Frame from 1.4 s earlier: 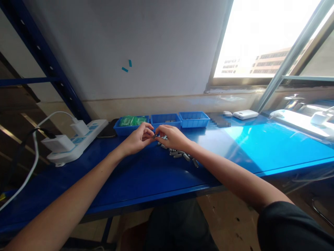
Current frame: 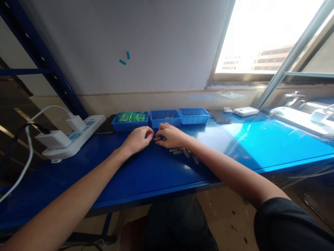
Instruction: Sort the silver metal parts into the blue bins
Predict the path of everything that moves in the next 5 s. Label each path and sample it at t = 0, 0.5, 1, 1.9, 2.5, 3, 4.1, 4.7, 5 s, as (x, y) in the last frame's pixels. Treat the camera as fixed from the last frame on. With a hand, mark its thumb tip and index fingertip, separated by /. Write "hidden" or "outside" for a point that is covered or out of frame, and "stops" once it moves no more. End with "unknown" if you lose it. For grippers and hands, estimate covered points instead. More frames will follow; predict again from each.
silver hex standoff: hidden hidden hidden (157, 132) (176, 117) hidden hidden hidden hidden
left hand: (154, 135)/(153, 136) (157, 134)/(155, 134) (157, 132)/(155, 132) (158, 134)/(154, 128) (174, 136)/(175, 133) (159, 134)/(163, 132) (160, 138)/(159, 133) (160, 127)/(160, 130) (163, 146)/(162, 140)
right hand: (156, 143)/(157, 139) (172, 115)/(172, 108) (160, 130)/(160, 124) (158, 135)/(157, 132) (175, 118)/(175, 119) (169, 130)/(172, 131) (170, 110)/(169, 107) (162, 117)/(158, 117) (168, 122)/(169, 119)

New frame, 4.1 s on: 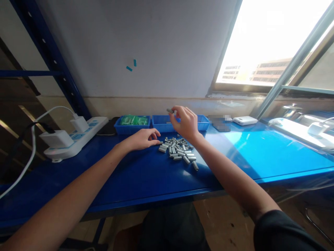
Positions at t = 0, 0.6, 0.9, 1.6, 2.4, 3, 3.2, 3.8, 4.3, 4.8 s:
left hand: (161, 143)/(160, 138) (162, 132)/(161, 135) (163, 151)/(162, 145) (160, 138)/(157, 131) (164, 140)/(167, 136) (161, 130)/(160, 128) (165, 140)/(166, 136) (164, 130)/(166, 129) (159, 137)/(158, 135) (163, 136)/(162, 135)
right hand: (171, 116)/(170, 113) (164, 123)/(160, 123) (169, 127)/(170, 125) (160, 139)/(160, 139) (170, 118)/(168, 114) (164, 129)/(161, 127) (174, 118)/(174, 113) (174, 120)/(173, 119) (164, 135)/(165, 135) (177, 116)/(171, 116)

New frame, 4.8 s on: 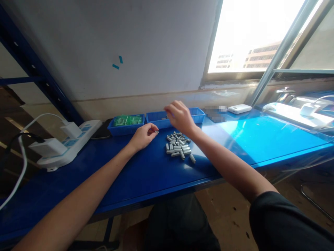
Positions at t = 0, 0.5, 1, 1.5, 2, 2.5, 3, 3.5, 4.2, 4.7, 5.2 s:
silver hex standoff: hidden hidden hidden hidden hidden hidden (168, 140) (163, 117) hidden hidden hidden
left hand: (159, 133)/(157, 132) (159, 125)/(155, 122) (162, 139)/(164, 137) (157, 137)/(154, 135) (158, 132)/(156, 130) (157, 130)/(153, 128) (165, 140)/(166, 139) (163, 132)/(162, 129) (159, 127)/(151, 123) (171, 154)/(169, 152) (160, 128)/(159, 130)
right hand: (170, 112)/(164, 112) (157, 128)/(157, 129) (170, 123)/(171, 120) (157, 137)/(158, 136) (160, 134)/(159, 133) (158, 132)/(155, 131) (179, 116)/(179, 114) (165, 119)/(163, 120) (158, 133)/(152, 128) (167, 117)/(169, 111) (161, 130)/(157, 128)

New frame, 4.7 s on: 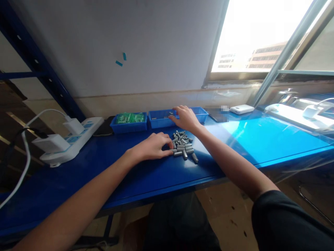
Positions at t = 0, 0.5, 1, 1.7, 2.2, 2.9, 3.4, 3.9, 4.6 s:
silver hex standoff: hidden (161, 125) (178, 97) hidden hidden hidden hidden hidden hidden
small metal screw: hidden hidden hidden hidden hidden hidden hidden (186, 97) (222, 124)
left hand: (172, 153)/(171, 151) (163, 126)/(161, 128) (170, 147)/(177, 143) (161, 128)/(156, 126) (159, 137)/(157, 137) (177, 147)/(177, 133) (167, 138)/(167, 136) (166, 139)/(167, 138) (169, 130)/(165, 127)
right hand: (169, 115)/(172, 109) (164, 128)/(160, 127) (180, 99)/(181, 94) (160, 133)/(162, 132) (170, 116)/(173, 111) (176, 103)/(177, 105) (179, 128)/(178, 129) (188, 101)/(183, 102) (168, 134)/(168, 134)

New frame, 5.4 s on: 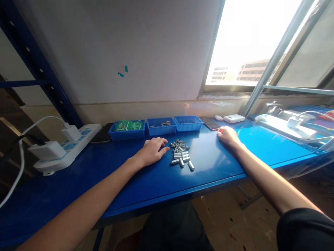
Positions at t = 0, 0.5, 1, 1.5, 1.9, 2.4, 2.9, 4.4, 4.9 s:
small metal screw: (201, 114) (192, 103) hidden hidden hidden hidden hidden hidden hidden
left hand: (169, 148)/(168, 144) (167, 149)/(167, 147) (167, 150)/(167, 147) (167, 150)/(167, 147) (167, 150)/(167, 147) (167, 150)/(166, 147) (167, 150)/(167, 147) (167, 129)/(166, 134) (174, 144)/(175, 145)

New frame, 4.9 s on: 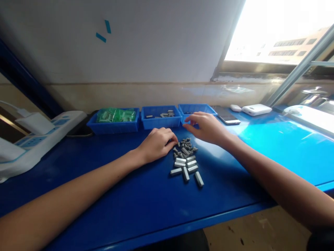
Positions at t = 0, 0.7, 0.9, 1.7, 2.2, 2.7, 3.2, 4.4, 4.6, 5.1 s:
small metal screw: hidden hidden hidden hidden hidden (175, 141) (204, 95) hidden hidden hidden
left hand: (175, 144)/(176, 145) (171, 135)/(174, 134) (172, 144)/(180, 144) (171, 142)/(171, 143) (174, 143)/(184, 138) (173, 143)/(175, 142) (175, 143)/(178, 141) (175, 143)/(178, 142) (175, 143)/(175, 142) (178, 143)/(176, 143)
right hand: (188, 122)/(189, 121) (182, 126)/(183, 122) (201, 108)/(204, 102) (175, 145)/(179, 147) (205, 105)/(205, 109) (178, 143)/(181, 145) (198, 109)/(193, 108) (200, 112)/(199, 110) (184, 143)/(180, 143) (227, 87)/(217, 88)

